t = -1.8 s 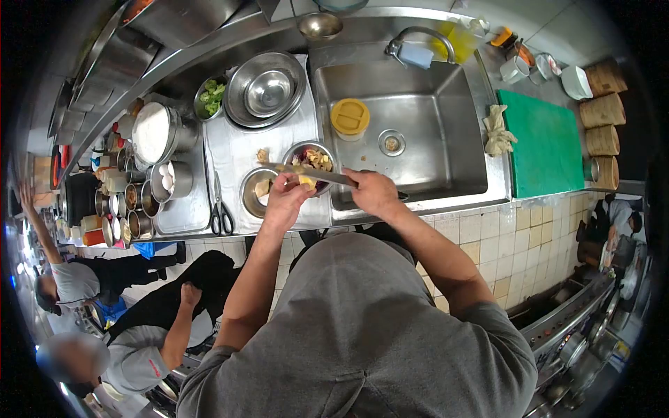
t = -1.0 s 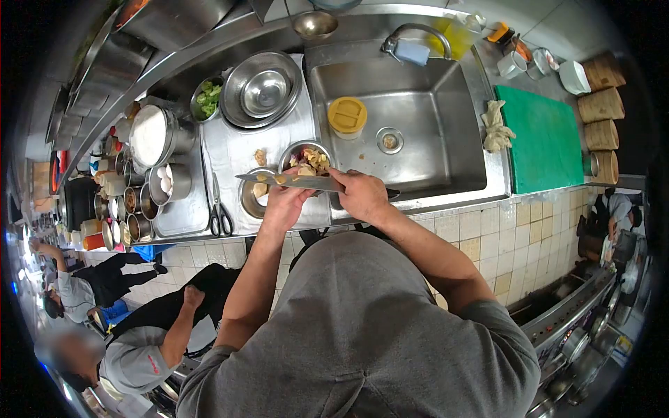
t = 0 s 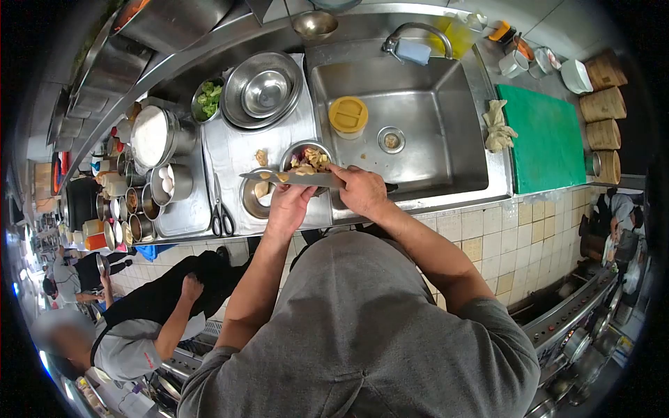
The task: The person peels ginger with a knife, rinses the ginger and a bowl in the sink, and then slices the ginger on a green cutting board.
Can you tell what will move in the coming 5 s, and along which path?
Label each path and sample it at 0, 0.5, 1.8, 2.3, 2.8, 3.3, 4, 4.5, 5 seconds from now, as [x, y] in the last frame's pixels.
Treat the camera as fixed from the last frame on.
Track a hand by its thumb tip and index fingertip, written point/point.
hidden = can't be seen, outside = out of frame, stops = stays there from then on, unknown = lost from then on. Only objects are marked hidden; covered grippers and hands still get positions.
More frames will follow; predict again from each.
large kitchen knife: [319, 180] [317, 184] [338, 176] [312, 189] [321, 186] [344, 175] [344, 174] [380, 176] [383, 173]
rounded yellow ginger piece: hidden hidden [301, 184] [302, 186] [303, 188] [304, 190] [311, 196] hidden hidden
left hand: [301, 179]/[301, 167] [304, 178]/[306, 165] [298, 187]/[302, 173] [301, 185]/[307, 169] [304, 184]/[306, 172] [300, 191]/[305, 181] [314, 204]/[308, 169] [312, 197]/[302, 164] [266, 195]/[257, 178]
right hand: [342, 185]/[332, 162] [341, 187]/[329, 166] [362, 182]/[351, 167] [338, 191]/[326, 166] [345, 189]/[334, 166] [368, 180]/[357, 164] [371, 181]/[364, 160] [407, 185]/[410, 159] [409, 188]/[412, 166]

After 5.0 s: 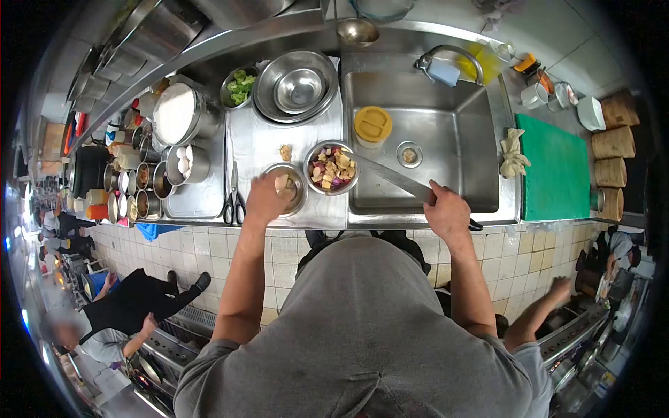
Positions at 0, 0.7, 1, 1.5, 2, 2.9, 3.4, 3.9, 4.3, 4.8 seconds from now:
large kitchen knife: [406, 184] [395, 183] [365, 167] [332, 174] [325, 190] [327, 195] [348, 177] [332, 190] [346, 182] [335, 188]
knobby ginger piece: [285, 153] [303, 164] [315, 162] hidden hidden hidden [323, 186] [326, 187] stops
left hand: [289, 190]/[282, 171] [297, 165]/[300, 148] [305, 165]/[308, 153] [309, 169]/[310, 150] [327, 188]/[328, 165] [322, 189]/[326, 177] [320, 189]/[326, 174] [324, 188]/[324, 173] [321, 189]/[326, 177] [328, 189]/[330, 177]
right hand: [429, 201]/[434, 180] [408, 201]/[409, 189] [383, 190]/[385, 178] [366, 191]/[364, 169] [361, 196]/[352, 170] [356, 199]/[346, 176] [377, 185]/[370, 170] [360, 194]/[350, 169] [368, 188]/[360, 167] [362, 191]/[353, 171]

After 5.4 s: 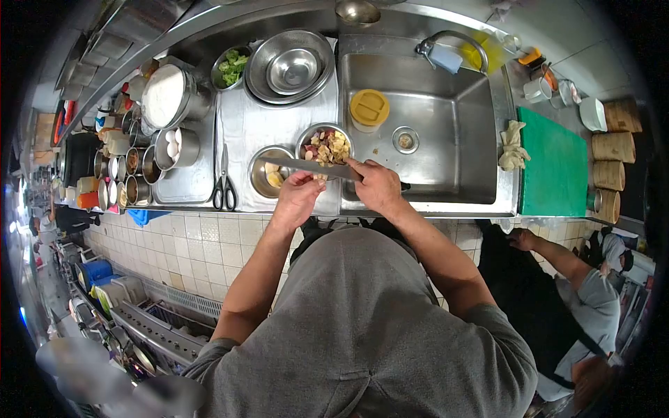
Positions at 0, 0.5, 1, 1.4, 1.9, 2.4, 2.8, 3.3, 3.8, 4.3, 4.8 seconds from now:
large kitchen knife: [334, 170] [335, 156] [318, 181] [320, 179] [325, 176] [325, 179] [339, 168] [336, 150] [341, 148] [336, 144] [333, 135]
knobby ginger piece: [319, 178] [312, 163] [320, 163] [324, 161] [325, 161] [326, 160] [322, 160] [328, 165] [328, 156] [315, 159] hidden
left hand: [319, 179]/[320, 168] [302, 167]/[305, 155] [308, 172]/[314, 156] [316, 168]/[318, 153] [321, 172]/[325, 156] [313, 170]/[318, 156] [314, 166]/[316, 153] [317, 159]/[324, 153] [333, 159]/[337, 152] [327, 156]/[319, 152] [263, 176]/[259, 178]
right hand: [359, 176]/[349, 158] [365, 168]/[356, 153] [352, 184]/[339, 157] [351, 179]/[341, 155] [356, 177]/[346, 154] [355, 178]/[346, 155] [364, 172]/[354, 150] [352, 167]/[357, 175] [356, 165]/[353, 176] [345, 165]/[343, 170] [350, 148]/[355, 136]

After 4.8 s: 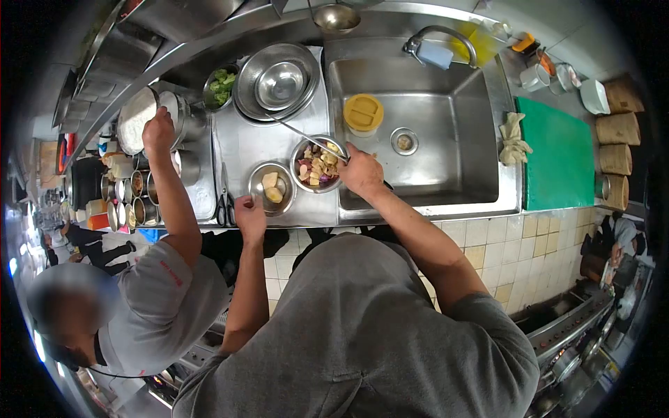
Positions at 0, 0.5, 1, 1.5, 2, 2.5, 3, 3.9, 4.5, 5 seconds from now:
large kitchen knife: [324, 147] [351, 141] [530, 188] [580, 186] [587, 196] [595, 200] [602, 219] [602, 217] [601, 223] [598, 217]
rounded yellow ginger piece: [274, 194] [285, 195] [445, 197] [552, 183] [596, 196] stops
knobby ginger piece: hidden hidden hidden hidden hidden [588, 194] [599, 204] [597, 208] stops
small steel bowl: [271, 188] [279, 188] [439, 187] [543, 172] [547, 166] stops
steel bowl of peel scraps: [318, 164] [344, 173] [501, 198] [565, 185] [567, 179] stops
left hand: [261, 193]/[257, 195] [272, 203]/[269, 207] [419, 192]/[418, 191] [538, 177]/[533, 178] [585, 213]/[595, 195] [589, 194]/[588, 188] [602, 208]/[599, 191] [599, 214]/[595, 198] stops
right hand: [342, 159]/[346, 146] [371, 162]/[369, 155] [520, 212]/[520, 202] [574, 197]/[572, 192] [586, 212]/[581, 205] [590, 222]/[588, 213] [600, 234]/[608, 210] [598, 232]/[607, 211] [599, 235]/[608, 211] [596, 231]/[603, 209]

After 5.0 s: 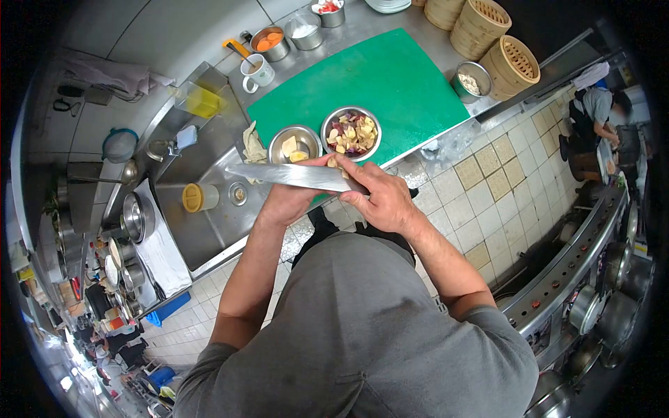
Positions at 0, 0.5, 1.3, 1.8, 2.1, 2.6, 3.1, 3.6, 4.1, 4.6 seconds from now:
large kitchen knife: [319, 179] [317, 166] [318, 154] [329, 124] [340, 125] [333, 144] [337, 145] [324, 149] [323, 149] [323, 144]
knobby ginger piece: [333, 163] hidden hidden [321, 153] [309, 154] [323, 142] [341, 127] [332, 130] [330, 132] [334, 127]
left hand: [327, 179]/[333, 153] [325, 175]/[331, 154] [323, 154]/[327, 142] [320, 158]/[323, 141] [316, 166]/[313, 137] [325, 144]/[318, 127] [328, 132]/[326, 116] [332, 142]/[324, 119] [330, 140]/[328, 118] [335, 139]/[331, 113]
right hand: [343, 197]/[341, 153] [341, 182]/[337, 148] [337, 162]/[343, 126] [348, 139]/[349, 123] [346, 141]/[350, 135] [356, 152]/[350, 113] [368, 157]/[353, 106] [359, 157]/[346, 117] stops

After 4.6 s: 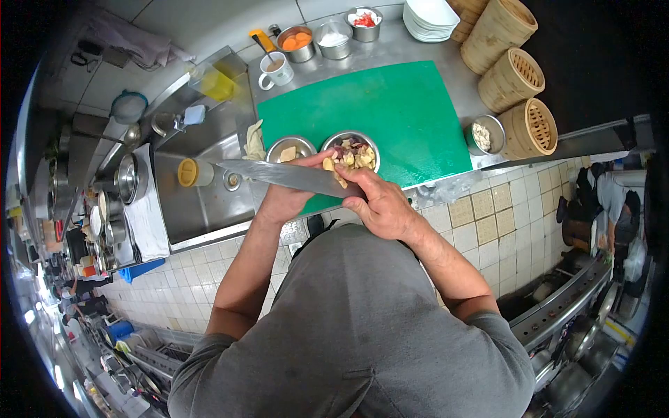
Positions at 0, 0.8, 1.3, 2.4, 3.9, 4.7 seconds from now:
large kitchen knife: [314, 181] [321, 177] [323, 162] [320, 167] [325, 167] [346, 147]
knobby ginger piece: [329, 164] [335, 177] [339, 185] [328, 151] [336, 156] [327, 161]
left hand: [327, 176]/[330, 148] [336, 186]/[337, 154] [334, 189]/[346, 167] [324, 160]/[324, 135] [331, 172]/[335, 144] [322, 167]/[329, 145]
right hand: [345, 201]/[340, 163] [349, 201]/[345, 163] [354, 189]/[346, 160] [338, 183]/[339, 141] [347, 186]/[345, 148] [354, 163]/[356, 147]

